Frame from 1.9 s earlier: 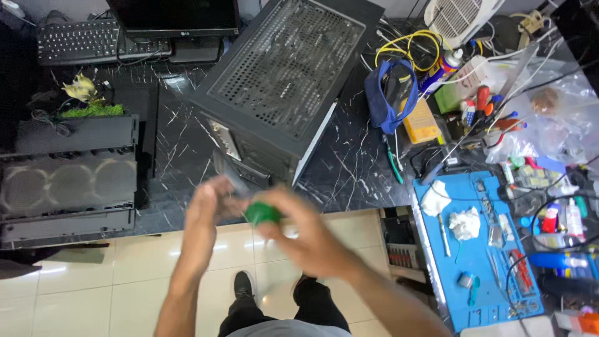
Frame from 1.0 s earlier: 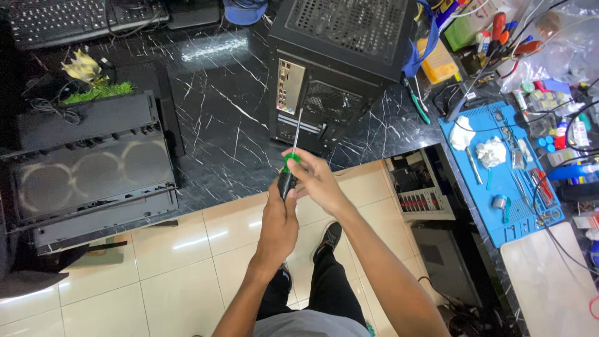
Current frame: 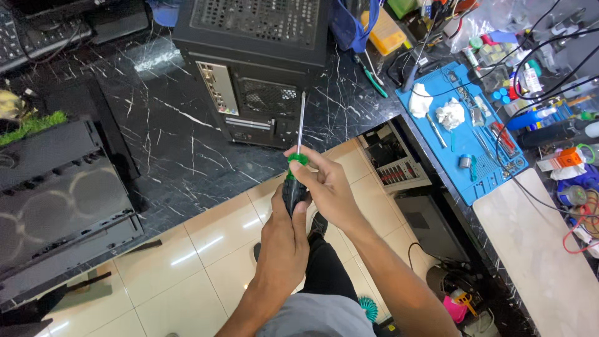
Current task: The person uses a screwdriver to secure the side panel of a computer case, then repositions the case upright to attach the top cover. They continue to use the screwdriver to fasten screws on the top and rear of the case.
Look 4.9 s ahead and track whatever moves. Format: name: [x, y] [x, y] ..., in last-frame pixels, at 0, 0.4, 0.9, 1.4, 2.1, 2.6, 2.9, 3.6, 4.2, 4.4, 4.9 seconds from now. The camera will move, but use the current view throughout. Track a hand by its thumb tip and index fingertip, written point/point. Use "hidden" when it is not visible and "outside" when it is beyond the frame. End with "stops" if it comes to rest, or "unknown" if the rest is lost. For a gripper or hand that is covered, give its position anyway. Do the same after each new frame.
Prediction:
green and black screwdriver: [298, 159] [297, 182] [292, 174] [295, 169] [296, 169] [294, 168] [291, 169] [289, 167] [293, 169] [297, 170] [291, 171]
left hand: [299, 210]/[290, 186] [299, 223]/[295, 208] [293, 212]/[289, 206] [295, 206]/[294, 206] [294, 207]/[297, 207] [291, 205]/[300, 204] [292, 206]/[284, 186] [282, 204]/[288, 204] [287, 205]/[294, 205] [288, 201]/[307, 212] [268, 205]/[300, 215]
right hand: [292, 168]/[283, 164] [293, 188]/[285, 186] [288, 180]/[283, 173] [289, 176]/[284, 169] [289, 176]/[286, 171] [287, 172]/[282, 173] [276, 170]/[284, 178] [283, 176]/[281, 167] [276, 172]/[284, 178] [282, 168]/[280, 174] [273, 169]/[277, 181]

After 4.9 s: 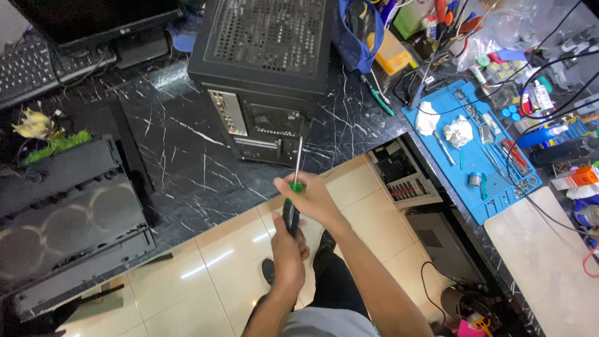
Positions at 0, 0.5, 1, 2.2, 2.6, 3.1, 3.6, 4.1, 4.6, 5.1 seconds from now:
green and black screwdriver: [296, 187] [294, 183] [290, 184] [292, 187] [293, 189] [276, 231] [266, 240] [266, 214] [234, 173] [230, 171]
left hand: [273, 220]/[304, 230] [274, 216]/[299, 229] [270, 214]/[289, 228] [306, 145]/[303, 155] [308, 148]/[301, 150] [237, 200]/[237, 204] [163, 187]/[162, 189] [196, 187]/[182, 184] [243, 213]/[220, 187] [243, 211]/[219, 184]
right hand: [277, 186]/[282, 196] [273, 180]/[289, 190] [272, 180]/[288, 187] [279, 183]/[283, 183] [279, 194]/[285, 188] [264, 247]/[259, 237] [256, 260]/[255, 252] [256, 225]/[256, 217] [221, 171]/[221, 177] [216, 167]/[217, 174]

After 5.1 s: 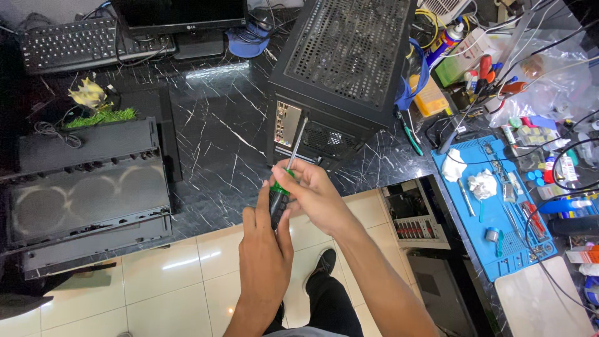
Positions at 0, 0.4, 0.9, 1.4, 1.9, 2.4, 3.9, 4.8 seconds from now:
left hand: [287, 219]/[267, 189] [296, 215]/[274, 193] [242, 198]/[275, 224] [273, 214]/[256, 190] [276, 212]/[259, 188] [274, 214]/[268, 196] [295, 206]/[279, 200] [274, 179]/[307, 207]
right hand: [275, 173]/[271, 180] [275, 167]/[276, 177] [276, 187]/[265, 167] [397, 154]/[383, 166] [378, 136]/[383, 142] [384, 118]/[361, 101] [377, 126]/[361, 109] [373, 111]/[363, 105]

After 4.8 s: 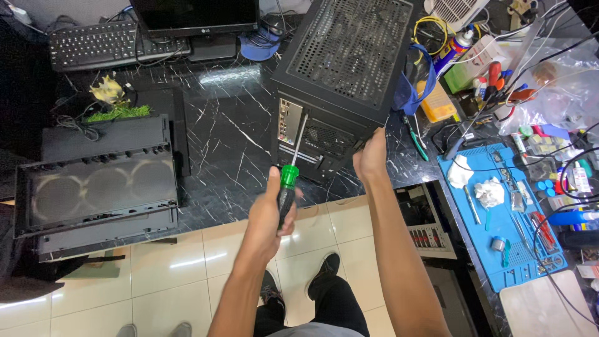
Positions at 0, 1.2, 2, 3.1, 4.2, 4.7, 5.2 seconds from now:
green and black screwdriver: [289, 175] [286, 183] [296, 143] [300, 140] [292, 145] [301, 143] [304, 134]
left hand: [272, 172]/[303, 201] [306, 181]/[302, 189] [308, 122]/[305, 122] [305, 121]/[306, 122] [305, 121]/[298, 124] stops
right hand: [371, 111]/[363, 106] [370, 114]/[362, 105] [366, 112]/[354, 105] [352, 125]/[350, 126] stops

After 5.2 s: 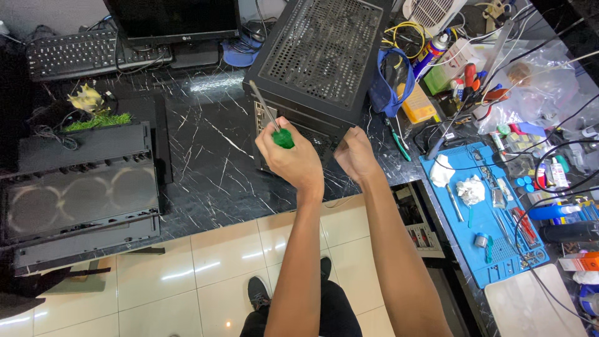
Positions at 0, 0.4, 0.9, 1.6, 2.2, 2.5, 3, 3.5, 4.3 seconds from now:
green and black screwdriver: [281, 137] [277, 137] [244, 166] [180, 191] [174, 186] [195, 196] [242, 204] [309, 199] [379, 95]
left hand: [281, 124]/[277, 127] [277, 127]/[278, 129] [257, 153]/[260, 155] [181, 184]/[189, 189] [185, 179]/[185, 178] [203, 180]/[209, 182] [256, 200]/[258, 194] [312, 225]/[279, 155] [307, 141]/[255, 114]
right hand: [328, 124]/[323, 124] [326, 127]/[323, 130] [324, 123]/[318, 122] [339, 119]/[330, 109] [340, 117]/[330, 110] [334, 125]/[325, 120] [354, 139]/[346, 143] [319, 175]/[298, 206] [357, 74]/[350, 81]

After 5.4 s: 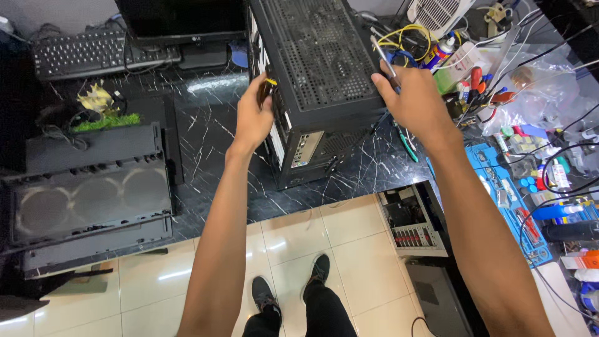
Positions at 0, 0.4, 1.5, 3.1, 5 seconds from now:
green and black screwdriver: [401, 89] [397, 83] [392, 18] [354, 31] [343, 27]
black computer case: [314, 82] [315, 79] [340, 66] stops
left hand: [270, 98]/[267, 68] [254, 116]/[259, 82] [328, 82]/[330, 78] [368, 26]/[372, 3] [372, 26]/outside
right hand: [379, 79]/[381, 70] [380, 80]/[382, 75] outside unknown

